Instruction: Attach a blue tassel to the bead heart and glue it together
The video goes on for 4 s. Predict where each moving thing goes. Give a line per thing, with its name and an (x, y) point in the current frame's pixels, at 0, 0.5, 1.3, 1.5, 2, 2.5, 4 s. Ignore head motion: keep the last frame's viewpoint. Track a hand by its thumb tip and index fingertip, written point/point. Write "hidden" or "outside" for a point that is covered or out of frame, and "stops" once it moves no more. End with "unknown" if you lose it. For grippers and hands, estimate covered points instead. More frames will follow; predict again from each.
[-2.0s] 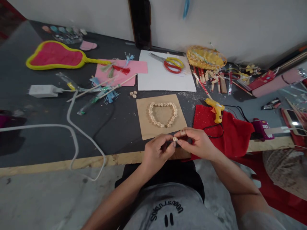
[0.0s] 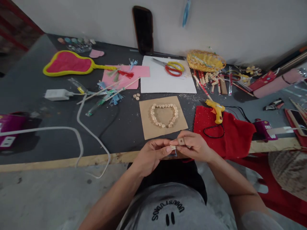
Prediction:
small cream wooden bead: (173, 148) (172, 148) (167, 142) (167, 141) (171, 142) (171, 141) (174, 135)
blue thread tassel: (175, 153) (174, 156) (174, 160) (175, 153) (175, 151) (174, 151) (172, 154)
left hand: (173, 149)/(175, 145) (174, 151)/(173, 149) (167, 143)/(167, 143) (168, 142)/(168, 142) (169, 143)/(170, 142) (171, 141)/(171, 142) (174, 143)/(175, 142)
right hand: (177, 148)/(173, 151) (174, 146)/(177, 148) (172, 161)/(166, 148) (177, 145)/(173, 140) (173, 144)/(171, 140) (172, 143)/(170, 141) (174, 133)/(175, 137)

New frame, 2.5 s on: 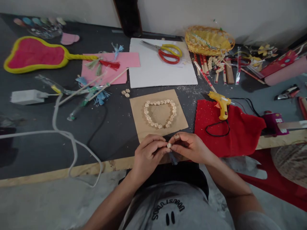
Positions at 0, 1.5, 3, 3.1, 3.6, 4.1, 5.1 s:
small cream wooden bead: (169, 146) (172, 139) (174, 147) (174, 148) (174, 147) (173, 146) (175, 148)
blue thread tassel: (173, 158) (170, 161) (172, 164) stops
left hand: (169, 146)/(169, 147) (172, 148)/(174, 146) (172, 149)/(175, 147) (171, 150)/(174, 148) (172, 150)/(174, 148) (171, 149)/(173, 148) (173, 150)/(174, 152)
right hand: (170, 148)/(168, 146) (172, 138)/(173, 140) (174, 151)/(173, 142) (174, 152)/(173, 146) (174, 151)/(172, 148) (175, 149)/(172, 150) (175, 157)/(174, 150)

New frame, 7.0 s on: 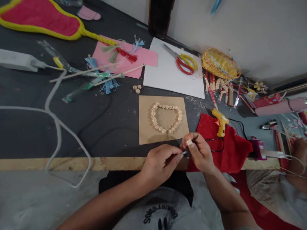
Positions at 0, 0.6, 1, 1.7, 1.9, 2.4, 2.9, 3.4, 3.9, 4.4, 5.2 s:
small cream wooden bead: (189, 142) (188, 156) (187, 158) (187, 143) (190, 146) (190, 146) (190, 146) (190, 146) (190, 146) (188, 142) (189, 160)
blue thread tassel: (184, 153) (180, 151) (176, 156) (169, 168) (167, 168) hidden hidden hidden hidden (178, 149) hidden
left hand: (180, 153)/(182, 157) (179, 152)/(181, 155) (178, 154)/(182, 155) (177, 152)/(177, 156) (177, 151)/(176, 155) (176, 155)/(178, 162) (181, 157)/(180, 160) (181, 159)/(178, 164) (187, 157)/(180, 160) (181, 149)/(176, 154) (178, 156)/(181, 158)
right hand: (188, 144)/(186, 143) (185, 152)/(181, 149) (185, 154)/(180, 149) (185, 140)/(181, 140) (187, 136)/(182, 136) (180, 149)/(187, 158) (183, 153)/(186, 160) (182, 155)/(186, 161) (184, 154)/(185, 160) (187, 143)/(181, 138) (187, 158)/(183, 155)

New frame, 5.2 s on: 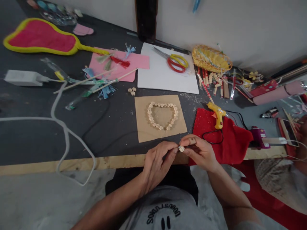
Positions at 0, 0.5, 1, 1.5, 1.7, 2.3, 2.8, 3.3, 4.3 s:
small cream wooden bead: (181, 149) (181, 148) (182, 143) (181, 146) (181, 146) (181, 149) (183, 152) (172, 136) (175, 135)
blue thread tassel: hidden hidden hidden hidden hidden hidden hidden (168, 146) (171, 141)
left hand: (175, 149)/(178, 150) (175, 148)/(180, 150) (177, 147)/(180, 147) (176, 147)/(179, 148) (176, 148)/(179, 148) (174, 150)/(179, 152) (181, 154)/(182, 152) (167, 138)/(167, 136) (169, 135)/(168, 136)
right hand: (183, 150)/(180, 147) (183, 149)/(177, 145) (183, 142)/(178, 141) (180, 145)/(176, 143) (180, 146)/(176, 144) (182, 148)/(181, 150) (182, 154)/(179, 147) (169, 147)/(167, 143) (172, 145)/(171, 149)

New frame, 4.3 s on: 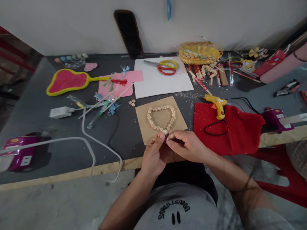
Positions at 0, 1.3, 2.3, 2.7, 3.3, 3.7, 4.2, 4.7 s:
small cream wooden bead: (165, 132) (175, 143) (173, 143) (175, 145) (174, 146) (172, 150) (174, 151) (175, 152)
blue thread tassel: (167, 139) (174, 150) (174, 148) (174, 150) (173, 151) (173, 149) stops
yellow hot glue gun: (217, 105) (217, 105) (217, 105) (216, 103) (228, 114) (204, 138) stops
left hand: (164, 134)/(166, 135) (173, 144)/(176, 141) (171, 144)/(173, 143) (172, 146)/(174, 144) (169, 148)/(172, 146) (168, 152)/(172, 149) (168, 152)/(172, 150) (168, 156)/(172, 151)
right hand: (168, 142)/(169, 147) (175, 143)/(174, 143) (210, 111)/(212, 109) (214, 109)/(222, 107) (220, 125)/(218, 125) (209, 149)/(203, 151) (207, 150)/(204, 153) (207, 150)/(206, 152)

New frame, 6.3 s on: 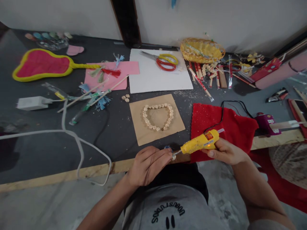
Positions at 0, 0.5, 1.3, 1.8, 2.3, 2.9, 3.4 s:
small cream wooden bead: (174, 157) (174, 157) (175, 158) (174, 156) (173, 153) (172, 150) (173, 149)
left hand: (165, 159)/(171, 156) (165, 159)/(172, 156) (166, 159)/(173, 156) (167, 158)/(172, 156) (168, 155)/(171, 154) (168, 151)/(170, 150) (168, 152)/(170, 150)
right hand: (207, 155)/(201, 154) (208, 155)/(202, 154) (208, 155)/(202, 153) (210, 154)/(205, 153) (206, 155)/(205, 155) (206, 154)/(208, 155) (207, 153)/(208, 155)

